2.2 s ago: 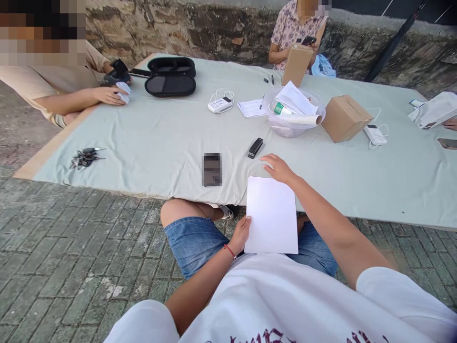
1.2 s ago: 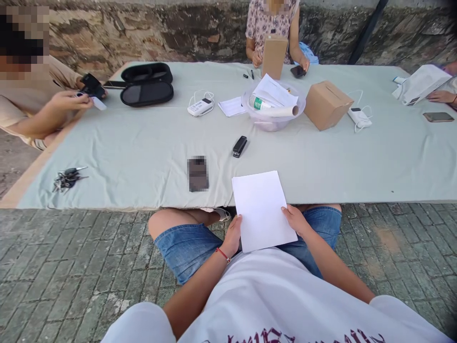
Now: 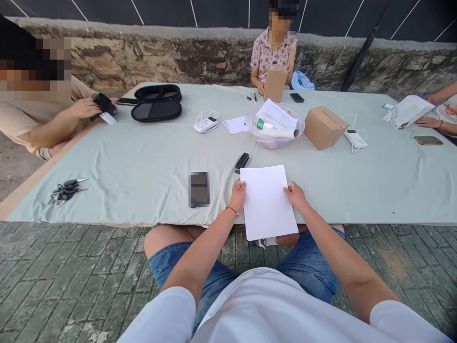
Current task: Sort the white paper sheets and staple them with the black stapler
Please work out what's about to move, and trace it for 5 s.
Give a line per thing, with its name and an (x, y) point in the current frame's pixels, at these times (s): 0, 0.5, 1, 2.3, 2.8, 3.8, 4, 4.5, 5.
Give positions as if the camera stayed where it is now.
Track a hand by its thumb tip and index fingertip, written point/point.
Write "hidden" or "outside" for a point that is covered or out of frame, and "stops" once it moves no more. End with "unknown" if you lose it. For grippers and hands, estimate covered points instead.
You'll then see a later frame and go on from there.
stack of white paper sheets: (268, 202) (270, 206) (269, 207) (267, 203) (265, 198) (275, 168) (277, 165) (275, 185) (273, 206)
left hand: (246, 180)/(248, 180) (251, 179)/(253, 183) (250, 179)/(252, 183) (254, 184)/(255, 182) (252, 179)/(250, 179) (257, 169)/(255, 165) (257, 171)/(255, 166) (256, 179)/(259, 176) (250, 186)/(254, 187)
right hand: (285, 186)/(284, 185) (262, 172)/(253, 170) (252, 172)/(248, 174) (279, 179)/(277, 179) (281, 179)/(278, 181) (285, 170)/(282, 162) (284, 170)/(282, 158) (292, 180)/(287, 181) (287, 199)/(282, 200)

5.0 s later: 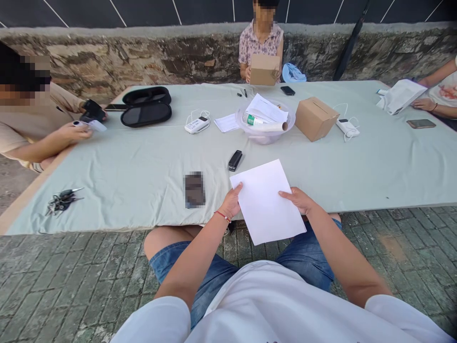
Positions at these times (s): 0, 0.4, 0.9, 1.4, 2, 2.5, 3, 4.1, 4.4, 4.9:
left hand: (243, 183)/(248, 183) (239, 184)/(245, 184) (240, 185)/(245, 185) (240, 186)/(244, 185) (238, 187)/(245, 186) (234, 184)/(237, 182) stops
right hand: (280, 193)/(276, 194) (277, 188)/(275, 189) (278, 186)/(277, 192) (279, 186)/(278, 190) (277, 185)/(272, 187) (275, 189)/(272, 191) (276, 190)/(273, 192) (272, 168)/(272, 171) (270, 170)/(270, 172) (271, 172)/(271, 176)

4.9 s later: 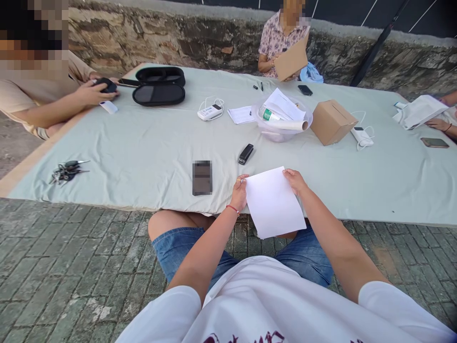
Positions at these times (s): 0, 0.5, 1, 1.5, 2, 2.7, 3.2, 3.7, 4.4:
right hand: (282, 171)/(280, 175) (282, 171)/(280, 174) (282, 171)/(281, 177) (282, 173)/(283, 179) (282, 173)/(286, 180) stops

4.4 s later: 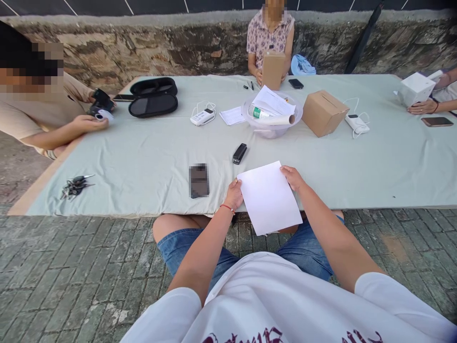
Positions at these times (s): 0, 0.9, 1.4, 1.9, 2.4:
stack of white paper sheets: (269, 198) (268, 191) (270, 185) stops
left hand: (243, 179)/(242, 179) (239, 179)/(241, 178) (252, 190)/(253, 191) (251, 194)/(252, 193) (249, 192)/(249, 191)

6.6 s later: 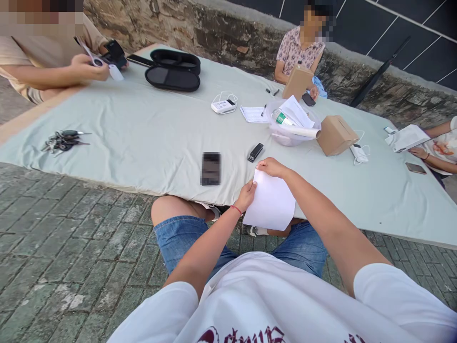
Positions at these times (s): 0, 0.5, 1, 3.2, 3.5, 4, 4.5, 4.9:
stack of white paper sheets: (271, 200) (258, 200) (255, 196) hidden (267, 210) (278, 207) stops
left hand: (258, 182)/(258, 186) (242, 182)/(241, 188) (240, 178)/(239, 184) unknown
right hand: (257, 167)/(264, 171) (257, 161)/(263, 165) (256, 162)/(258, 165) (297, 217)/(290, 224) (289, 219)/(283, 220) (294, 216)/(289, 215) (295, 225)/(293, 222) (290, 226)/(285, 224)

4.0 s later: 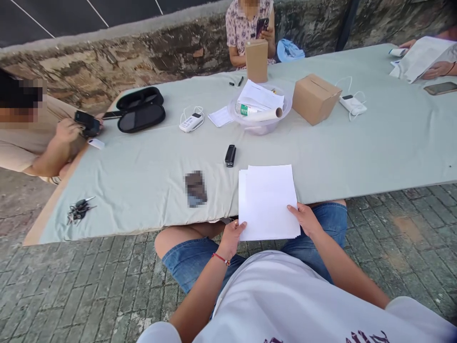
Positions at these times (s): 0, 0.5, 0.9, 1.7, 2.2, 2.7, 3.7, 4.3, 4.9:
stack of white paper sheets: (268, 203) (272, 202) (269, 202) (271, 202) (273, 201) (274, 201) (271, 203) (278, 199) (279, 199)
left hand: (248, 222)/(248, 223) (251, 220)/(251, 219) (246, 217)/(249, 218) (241, 214)/(246, 219) (247, 214)/(242, 220) (246, 212)/(246, 218) (248, 214)/(245, 219) (246, 215)/(245, 215) (247, 218)/(248, 217)
right hand: (288, 207)/(285, 206) (293, 216)/(292, 212) (287, 218)/(284, 216) (286, 217)/(285, 212) (292, 214)/(292, 211) (293, 216)/(292, 211) (290, 216)/(289, 211) (301, 210)/(301, 206) (303, 210)/(303, 206)

